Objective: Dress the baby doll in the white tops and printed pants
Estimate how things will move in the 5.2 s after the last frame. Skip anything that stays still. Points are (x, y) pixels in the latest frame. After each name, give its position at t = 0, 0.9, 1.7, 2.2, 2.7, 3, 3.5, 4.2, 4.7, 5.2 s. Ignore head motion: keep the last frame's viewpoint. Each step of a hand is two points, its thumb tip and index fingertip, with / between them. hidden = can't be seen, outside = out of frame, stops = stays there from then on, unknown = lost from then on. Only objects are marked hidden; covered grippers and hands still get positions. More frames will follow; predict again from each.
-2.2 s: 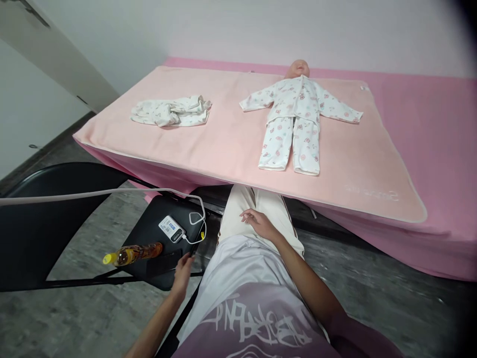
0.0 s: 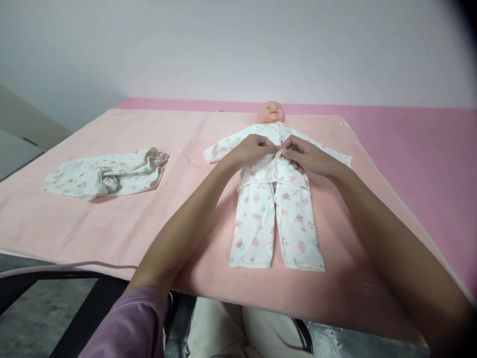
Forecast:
left hand: (283, 152)/(264, 155) (280, 148)/(262, 154) (275, 131)/(263, 135) (277, 129)/(268, 137) (274, 122)/(267, 129) (276, 121)/(267, 130) (275, 127)/(270, 130) (274, 125)/(272, 129) (271, 126)/(266, 131) (273, 126)/(269, 128)
right hand: (279, 153)/(285, 156) (279, 153)/(284, 157) (279, 133)/(283, 138) (281, 130)/(280, 136) (278, 123)/(280, 130) (274, 126)/(280, 130) (273, 126)/(281, 132) (273, 126)/(280, 131) (273, 126)/(281, 130) (278, 126)/(281, 126)

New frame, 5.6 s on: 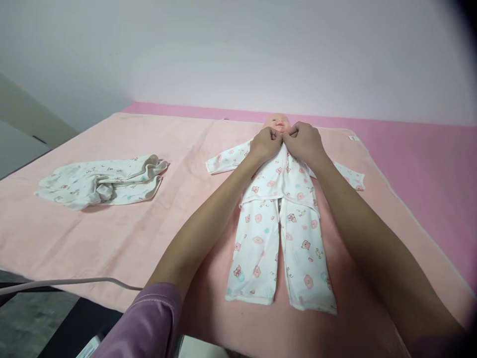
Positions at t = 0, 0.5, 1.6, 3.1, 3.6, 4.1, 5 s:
pink-printed baby pants: (280, 248) (280, 248) (280, 248) (283, 244) (281, 249) (282, 257) (281, 274)
left hand: (279, 136)/(278, 141) (277, 159)/(272, 153) (275, 166)/(258, 150) (276, 246)/(260, 211) (277, 256)/(257, 214) (276, 277)/(255, 235) (263, 296)/(254, 278)
right hand: (283, 135)/(288, 138) (287, 158)/(294, 146) (299, 167)/(297, 154) (292, 196)/(302, 191) (296, 234)/(303, 201) (299, 280)/(297, 222) (302, 301)/(310, 295)

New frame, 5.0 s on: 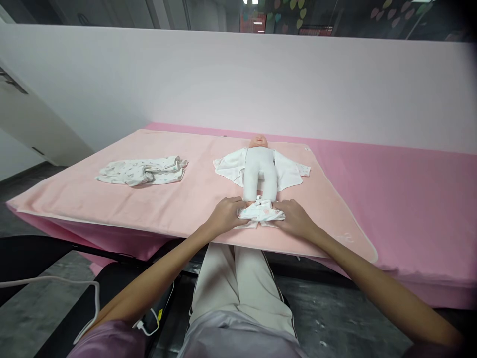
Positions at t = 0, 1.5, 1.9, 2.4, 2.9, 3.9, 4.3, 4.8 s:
white printed baby top: (262, 166) (262, 166) (262, 166) (262, 166) (262, 166) (261, 168) (258, 167) (253, 171)
pink-printed baby pants: (260, 213) (286, 176) (292, 178) (208, 149) (122, 208) stops
left hand: (250, 220)/(245, 213) (285, 111)/(275, 113) (336, 59)/(298, 108) (193, 47)/(165, 70) (58, 189)/(33, 196) (234, 163)/(230, 157) (235, 162)/(230, 157) (230, 163)/(228, 160)
right hand: (270, 218)/(274, 217) (312, 115)/(337, 116) (303, 102)/(307, 100) (303, 185)/(299, 181) (269, 195)/(270, 194) (246, 157)/(244, 154) (242, 165)/(241, 153) (255, 156)/(259, 143)

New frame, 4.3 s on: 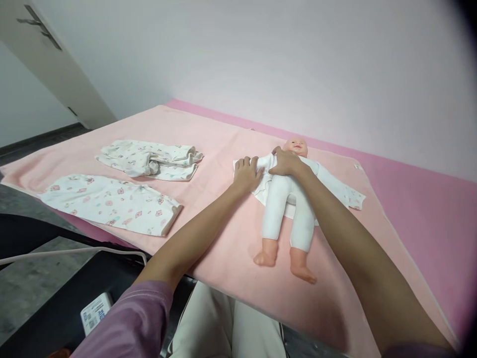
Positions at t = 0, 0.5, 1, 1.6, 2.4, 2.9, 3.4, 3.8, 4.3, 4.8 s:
baby doll: (289, 184) (305, 185) (315, 182) (298, 182) (307, 184) (295, 182) (294, 184) (289, 179) (285, 179) (295, 184)
white printed baby top: (292, 181) (284, 186) (289, 187) (289, 189) (322, 193) (319, 194) (315, 194) (311, 193) (318, 194) (334, 200)
left hand: (262, 168)/(257, 159) (255, 167)/(253, 162) (253, 169)/(256, 164) (254, 170)/(254, 163) (317, 176)/(317, 172) (317, 178)/(317, 171) (316, 175)/(316, 163) (309, 165)/(306, 153) (300, 159)/(299, 148) (317, 174)/(316, 160)
right hand: (270, 171)/(271, 155) (293, 167)/(301, 149) (311, 162)/(324, 146) (306, 164)/(304, 158) (316, 184)/(316, 172) (323, 183)/(324, 177) (331, 190)/(329, 183) (333, 189)/(327, 187) (330, 188)/(326, 187) (351, 185)/(352, 173)

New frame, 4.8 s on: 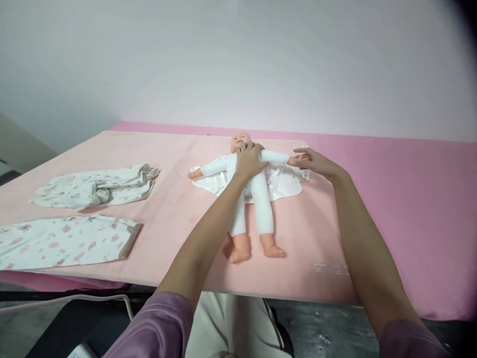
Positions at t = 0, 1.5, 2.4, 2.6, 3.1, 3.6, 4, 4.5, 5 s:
baby doll: (248, 176) (365, 182) (412, 196) stops
white printed baby top: (261, 181) (261, 181) (261, 181) (261, 181) (247, 186) (230, 257) (213, 314) (245, 238) (244, 235)
left hand: (266, 162)/(263, 150) (327, 180)/(318, 174) (306, 203)/(302, 204) (245, 207)/(242, 206) (210, 187)/(203, 191) (181, 229)/(177, 233) (206, 292)/(216, 289) (227, 199)/(240, 189) (233, 192)/(239, 190)
right hand: (291, 164)/(293, 154) (388, 159)/(399, 160) (445, 180)/(451, 180) (393, 174)/(394, 170) (284, 189)/(293, 192) (320, 236)/(329, 244) (278, 288)/(269, 274) (279, 199)/(272, 194) (274, 195)/(274, 196)

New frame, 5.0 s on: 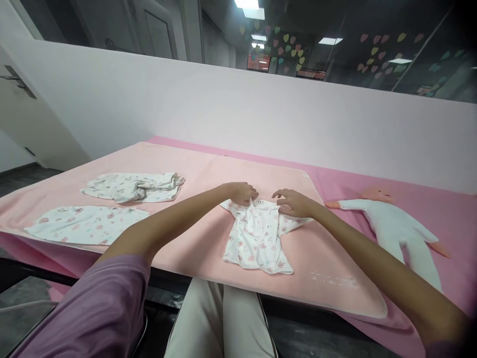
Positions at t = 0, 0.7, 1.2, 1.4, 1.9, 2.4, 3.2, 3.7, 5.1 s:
white printed baby top: (259, 233) (279, 196) (286, 225) (284, 232) (268, 215) (274, 217) (274, 217) (278, 220) (89, 221)
left hand: (246, 203)/(251, 203) (257, 161)/(271, 148) (283, 162)/(272, 145) (267, 200)/(239, 177) (273, 176)/(258, 172) (276, 179)/(264, 173) (277, 179)/(265, 172) (330, 163)/(296, 174) (13, 231)/(14, 241)
right hand: (280, 209)/(280, 211) (306, 199)/(300, 168) (366, 211)/(354, 186) (362, 199)/(363, 196) (312, 204)/(320, 205) (321, 197)/(346, 204) (314, 203)/(347, 210) (301, 178)/(305, 184) (232, 327)/(232, 322)

